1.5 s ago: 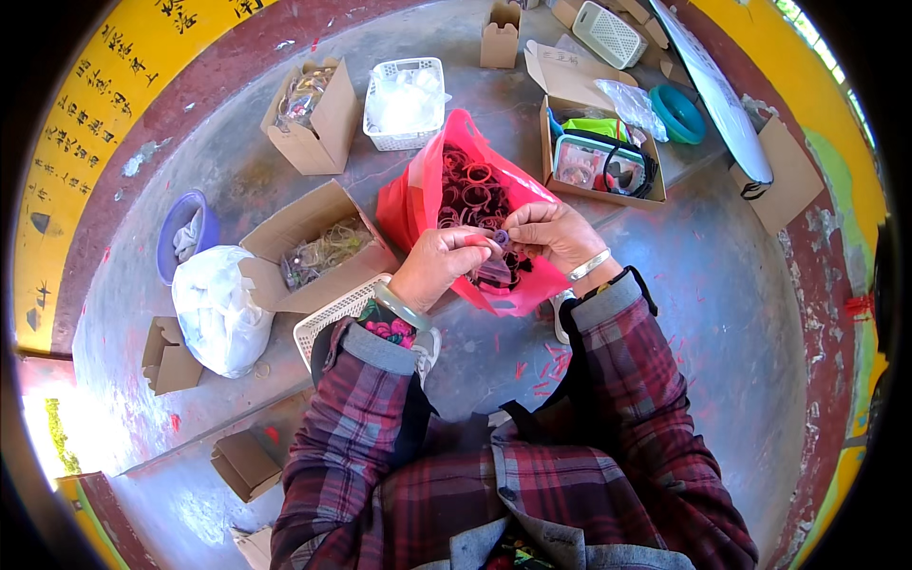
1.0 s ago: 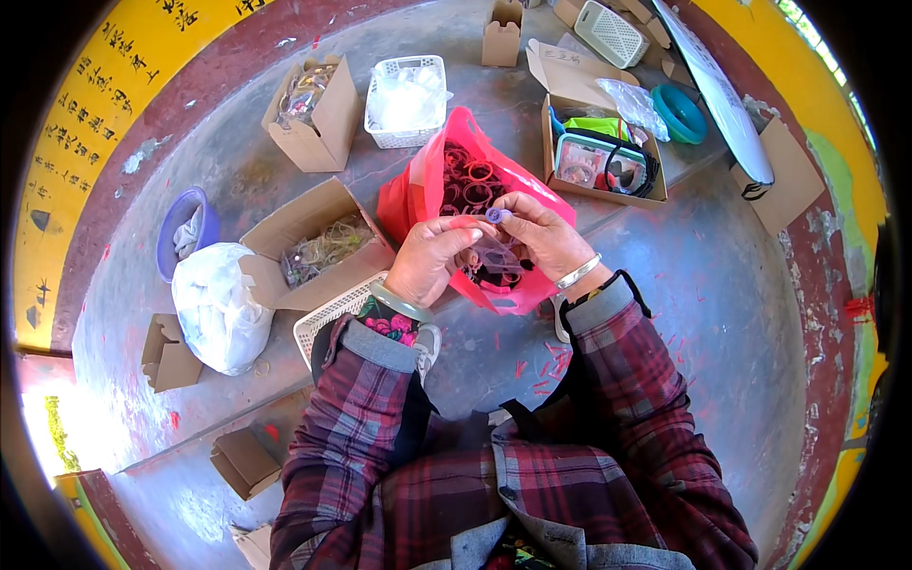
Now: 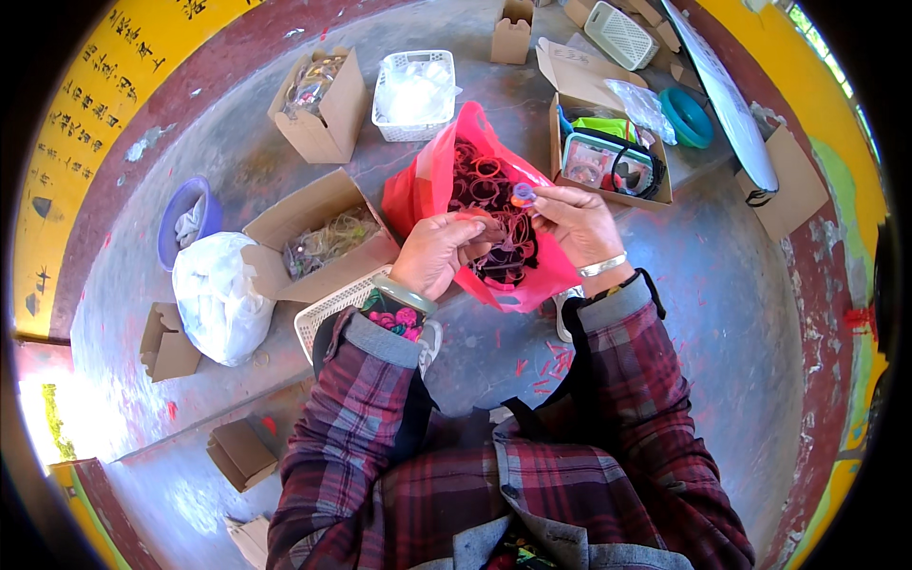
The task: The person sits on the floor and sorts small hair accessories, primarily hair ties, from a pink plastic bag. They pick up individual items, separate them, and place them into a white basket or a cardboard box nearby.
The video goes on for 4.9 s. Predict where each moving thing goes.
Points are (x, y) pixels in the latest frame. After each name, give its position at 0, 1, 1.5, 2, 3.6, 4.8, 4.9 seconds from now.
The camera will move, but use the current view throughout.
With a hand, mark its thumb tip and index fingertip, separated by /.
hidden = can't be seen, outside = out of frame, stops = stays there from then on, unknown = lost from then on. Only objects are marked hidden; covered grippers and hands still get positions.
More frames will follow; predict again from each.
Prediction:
small clear plastic pouch: (484, 228) (498, 243) (498, 243) (498, 245) (498, 185) (451, 215) (451, 215)
purple hair tie with ornament: (523, 195) (501, 238) (502, 228) (511, 245) (510, 206) (456, 243) (456, 243)
left hand: (477, 223)/(493, 223) (489, 243)/(501, 237) (490, 238)/(501, 235) (487, 237)/(502, 227) (465, 198)/(478, 187) (405, 180)/(469, 191) (408, 179)/(471, 193)
right hand: (540, 202)/(529, 193) (522, 238)/(515, 231) (516, 239)/(510, 224) (519, 244)/(514, 237) (539, 193)/(522, 196) (473, 284)/(450, 231) (472, 282)/(451, 229)

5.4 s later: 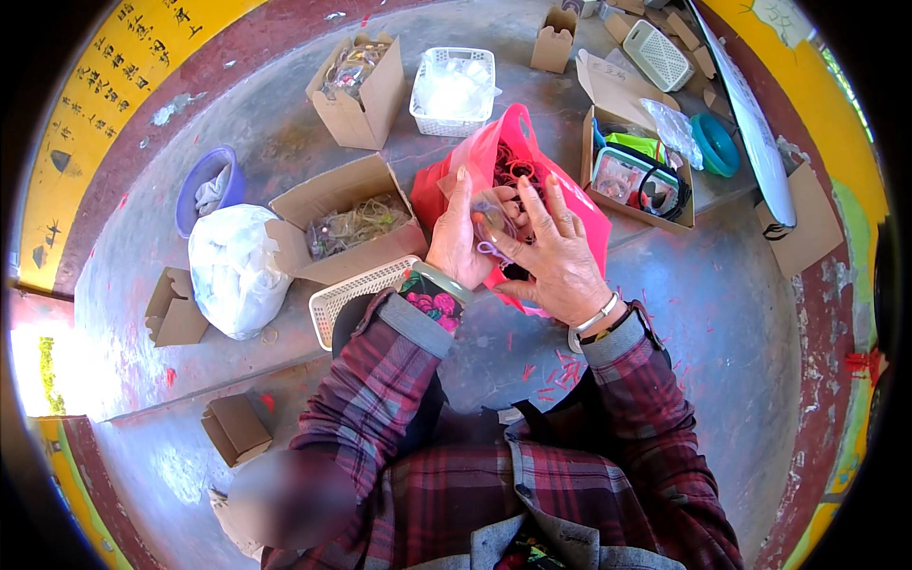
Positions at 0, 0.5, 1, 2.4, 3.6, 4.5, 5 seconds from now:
purple hair tie with ornament: (490, 244) (498, 241) (495, 229) (498, 231) (492, 234) (494, 223) (499, 224)
left hand: (459, 172)/(512, 192) (471, 179)/(520, 200) (455, 178)/(504, 193) (460, 177)/(507, 191) (477, 178)/(494, 173) (450, 176)/(513, 185) (465, 176)/(523, 189)
right hand: (507, 286)/(491, 230) (509, 277)/(498, 221) (511, 256)/(519, 244) (529, 248)/(526, 238) (490, 275)/(488, 225) (489, 264)/(490, 206) (491, 265)/(494, 210)

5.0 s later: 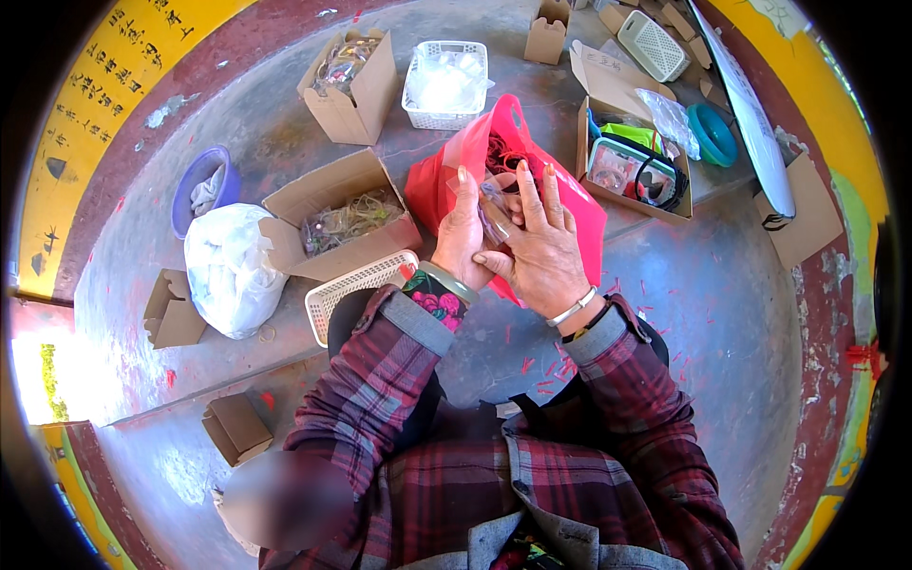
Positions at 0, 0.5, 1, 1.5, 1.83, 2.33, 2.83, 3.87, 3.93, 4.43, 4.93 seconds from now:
small clear plastic pouch: (489, 204) (468, 196) (520, 184) (545, 234) (547, 241) (533, 224) (529, 220) (509, 199) (510, 198) (507, 193) (517, 208)
purple hair tie with ornament: (492, 217) (469, 202) (528, 186) (549, 233) (551, 240) (535, 221) (532, 220) (513, 204) (514, 204) (510, 199) (521, 211)
left hand: (456, 168)/(516, 180) (420, 165)/(464, 157) (470, 169)/(496, 166) (550, 245)/(551, 223) (542, 235)/(550, 236) (520, 210)/(535, 213) (519, 209)/(533, 208) (494, 191)/(509, 195) (495, 190)/(510, 195) (492, 192)/(507, 195) (501, 191)/(521, 201)
right hand: (484, 258)/(486, 202) (519, 223)/(519, 213) (568, 194)/(559, 194) (562, 208)/(560, 202) (552, 203)/(553, 200) (552, 208)/(548, 211) (550, 206)/(548, 207) (531, 223)/(523, 228) (532, 223)/(524, 228) (531, 218)/(528, 218) (535, 224)/(529, 227)

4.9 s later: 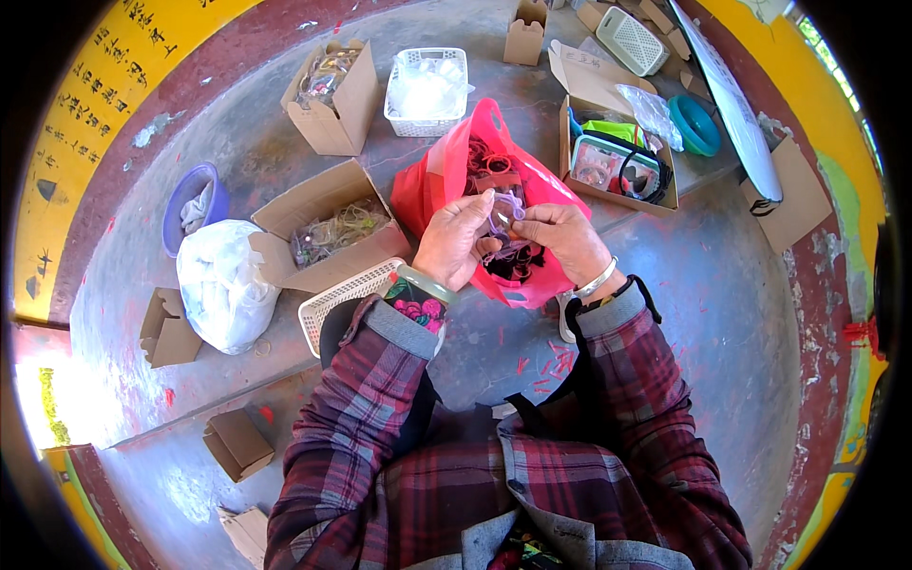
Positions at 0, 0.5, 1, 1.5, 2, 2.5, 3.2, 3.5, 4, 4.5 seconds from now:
small clear plastic pouch: (500, 209) (503, 219) (516, 229) (513, 230) (508, 235) (510, 236) (509, 238) hidden hidden hidden
purple hair tie with ornament: (504, 212) (505, 219) (517, 232) (515, 230) (509, 236) hidden hidden hidden hidden hidden
left hand: (484, 194)/(504, 202) (486, 198)/(501, 193) (501, 204)/(514, 204) (495, 203)/(507, 201) (497, 208)/(513, 204) (508, 218)/(518, 215) (508, 226)/(519, 218) (509, 226)/(516, 220) (508, 231)/(517, 223) (509, 234)/(517, 224)
right hand: (519, 225)/(513, 227) (523, 213)/(523, 210) (543, 196)/(535, 198) (539, 202)/(535, 202) (546, 198)/(543, 189) (524, 220)/(518, 204) (520, 233)/(518, 208) (519, 233)/(519, 215) (522, 231)/(522, 220) (519, 231)/(526, 230)

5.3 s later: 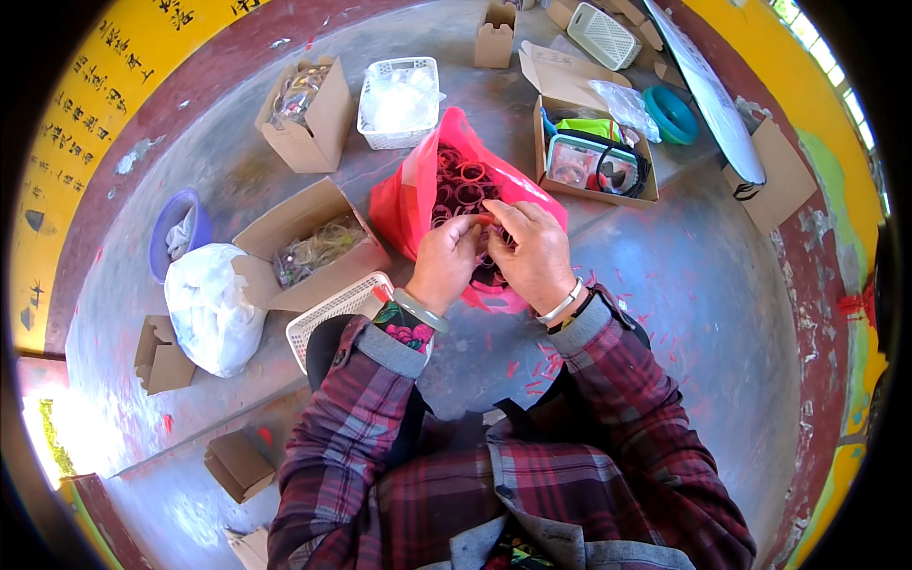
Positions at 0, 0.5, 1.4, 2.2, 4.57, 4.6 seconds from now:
left hand: (478, 227)/(489, 223) (482, 231)/(489, 221) (488, 247)/(502, 224) (486, 232)/(494, 222) unknown
right hand: (499, 233)/(493, 208) (497, 234)/(496, 216) (500, 236)/(507, 237) (510, 226)/(508, 222) (647, 364)/(639, 374) (652, 361)/(641, 370)

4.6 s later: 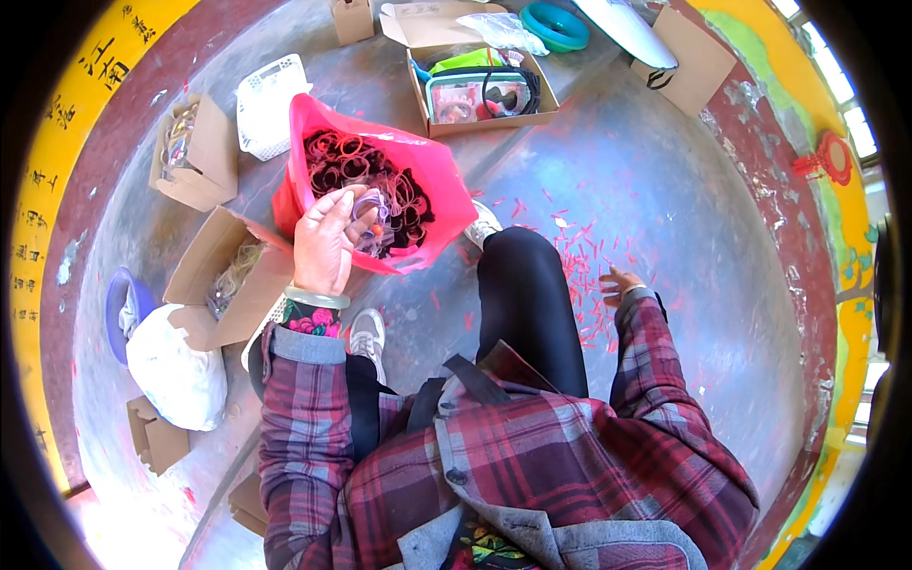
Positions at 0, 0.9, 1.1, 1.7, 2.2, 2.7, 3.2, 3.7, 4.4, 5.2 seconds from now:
right hand: (603, 266)/(596, 279) (579, 206)/(570, 211) (490, 148)/(479, 150) (368, 185)/(365, 183) (372, 187)/(372, 184) (371, 188)/(369, 184) (373, 188)/(367, 181) (377, 186)/(363, 179) (380, 191)/(365, 190) (370, 183)/(365, 179)

